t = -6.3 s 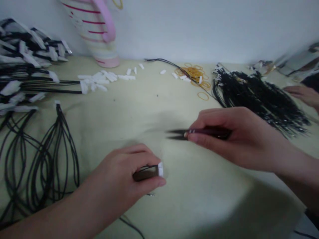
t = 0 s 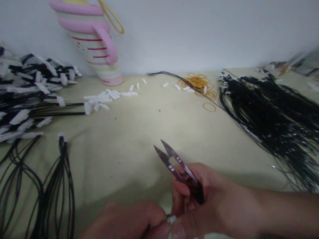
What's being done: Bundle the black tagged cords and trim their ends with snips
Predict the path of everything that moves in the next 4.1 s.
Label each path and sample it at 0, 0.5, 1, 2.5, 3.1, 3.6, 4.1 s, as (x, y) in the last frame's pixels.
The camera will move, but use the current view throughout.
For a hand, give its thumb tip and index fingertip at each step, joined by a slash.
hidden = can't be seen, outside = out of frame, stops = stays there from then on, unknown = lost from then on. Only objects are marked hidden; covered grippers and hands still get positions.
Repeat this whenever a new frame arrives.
dark maroon thread snips: (179, 170) (182, 173) (186, 160) (189, 171) (186, 166) (187, 172) (176, 170)
bunch of black cords: hidden hidden (150, 224) (136, 229) stops
small white connector tag: (171, 219) (162, 199) (157, 187) (157, 184) stops
right hand: outside/(186, 202) (174, 191)/(185, 201) (175, 170)/(183, 169) (167, 185)/(179, 178) (164, 186)/(177, 177) (169, 189)/(179, 183) (165, 182)/(171, 185)

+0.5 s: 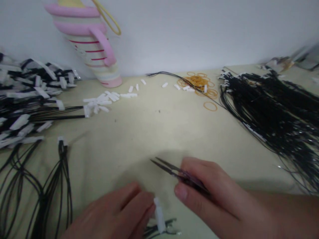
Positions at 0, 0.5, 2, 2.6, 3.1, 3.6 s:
dark maroon thread snips: (183, 176) (187, 162) (191, 174) (188, 169) (188, 175) (177, 173)
bunch of black cords: hidden (152, 229) (138, 234) stops
small white connector tag: (164, 203) (159, 190) (159, 187) stops
right hand: (176, 195)/(187, 206) (177, 173)/(185, 172) (168, 188)/(180, 181) (165, 190)/(179, 180) (170, 193)/(180, 187) (166, 186)/(172, 189)

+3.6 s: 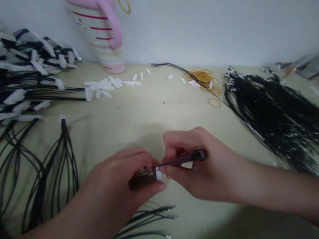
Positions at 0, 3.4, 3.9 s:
dark maroon thread snips: (182, 160) (188, 157) (182, 158)
small white connector tag: (159, 174) (176, 174) (174, 151)
right hand: (170, 171)/(177, 174) (166, 204)/(173, 173) (174, 161)/(165, 148)

